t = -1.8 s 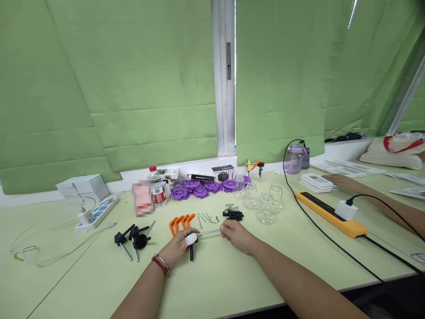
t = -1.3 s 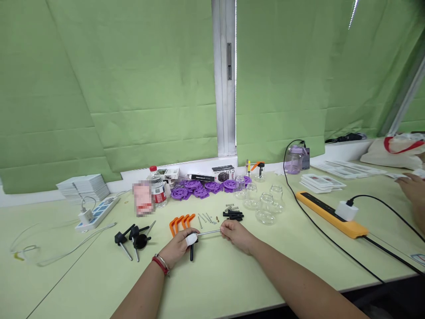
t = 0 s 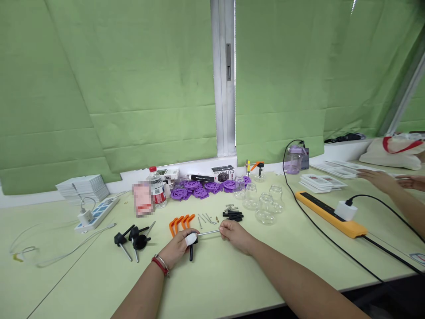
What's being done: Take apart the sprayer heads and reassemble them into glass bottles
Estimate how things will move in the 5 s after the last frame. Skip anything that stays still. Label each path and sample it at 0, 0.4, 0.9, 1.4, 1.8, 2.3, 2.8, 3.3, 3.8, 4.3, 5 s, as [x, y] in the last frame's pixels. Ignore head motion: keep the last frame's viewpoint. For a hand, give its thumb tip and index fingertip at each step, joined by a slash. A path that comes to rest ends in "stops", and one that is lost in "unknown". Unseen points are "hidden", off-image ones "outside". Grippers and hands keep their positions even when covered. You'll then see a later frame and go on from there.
black sprayer head with metal tube: [193, 239] [192, 239] [158, 221] [160, 231] stops
black sprayer head with metal tube: [140, 243] [140, 243] hidden hidden hidden [147, 228] [190, 239] [190, 240] [194, 241] stops
left hand: [197, 234]/[201, 235] [197, 235]/[201, 235] [165, 218]/[161, 219] [165, 226]/[156, 229] [148, 237]/[144, 237] [154, 227]/[148, 220] [198, 242]/[198, 239] [199, 243]/[197, 240] [203, 245]/[201, 242] stops
right hand: [219, 228]/[223, 236] [219, 228]/[223, 236] [219, 224]/[219, 233] [220, 224]/[220, 234] [221, 225]/[220, 233] [223, 225]/[220, 226] [218, 220]/[218, 223] [223, 227]/[224, 230] [222, 231]/[223, 231] [221, 230]/[223, 231] [220, 229]/[225, 234]

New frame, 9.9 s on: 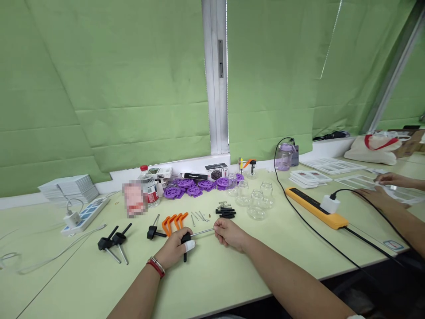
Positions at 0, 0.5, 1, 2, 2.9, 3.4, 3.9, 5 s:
black sprayer head with metal tube: [186, 238] [186, 238] [186, 239] [185, 239] [135, 222] [141, 233] [138, 236] [138, 236]
black sprayer head with metal tube: [118, 238] [118, 238] [118, 238] [118, 238] [118, 238] [118, 238] hidden [158, 224]
left hand: [194, 242]/[193, 240] [195, 243]/[193, 240] [194, 242]/[193, 240] [196, 242]/[193, 240] [146, 218]/[140, 219] [147, 230]/[143, 233] [120, 238]/[124, 232] [172, 224]/[163, 218]
right hand: [214, 228]/[216, 231] [213, 228]/[215, 231] [212, 227]/[215, 233] [212, 228]/[215, 233] [213, 223]/[214, 231] [213, 227]/[215, 233] [219, 217]/[214, 218] [218, 218]/[214, 221]

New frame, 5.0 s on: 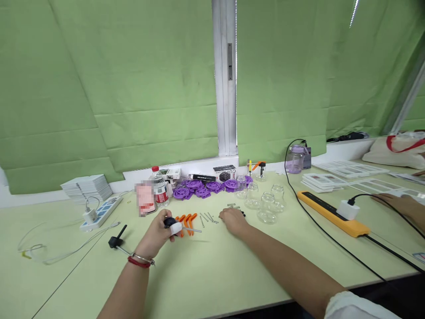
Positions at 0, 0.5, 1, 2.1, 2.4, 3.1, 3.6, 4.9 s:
black sprayer head with metal tube: [170, 222] [194, 238] [200, 241] [197, 240] stops
left hand: [184, 224]/[174, 217] [199, 248]/[201, 233] [193, 226]/[204, 231] [208, 246]/[205, 242] stops
right hand: [228, 220]/[224, 223] [223, 223]/[225, 227] [220, 224]/[224, 228] [224, 229]/[225, 229] [224, 230]/[225, 230] [223, 228]/[226, 234] [223, 226]/[226, 234] [222, 223]/[226, 232]

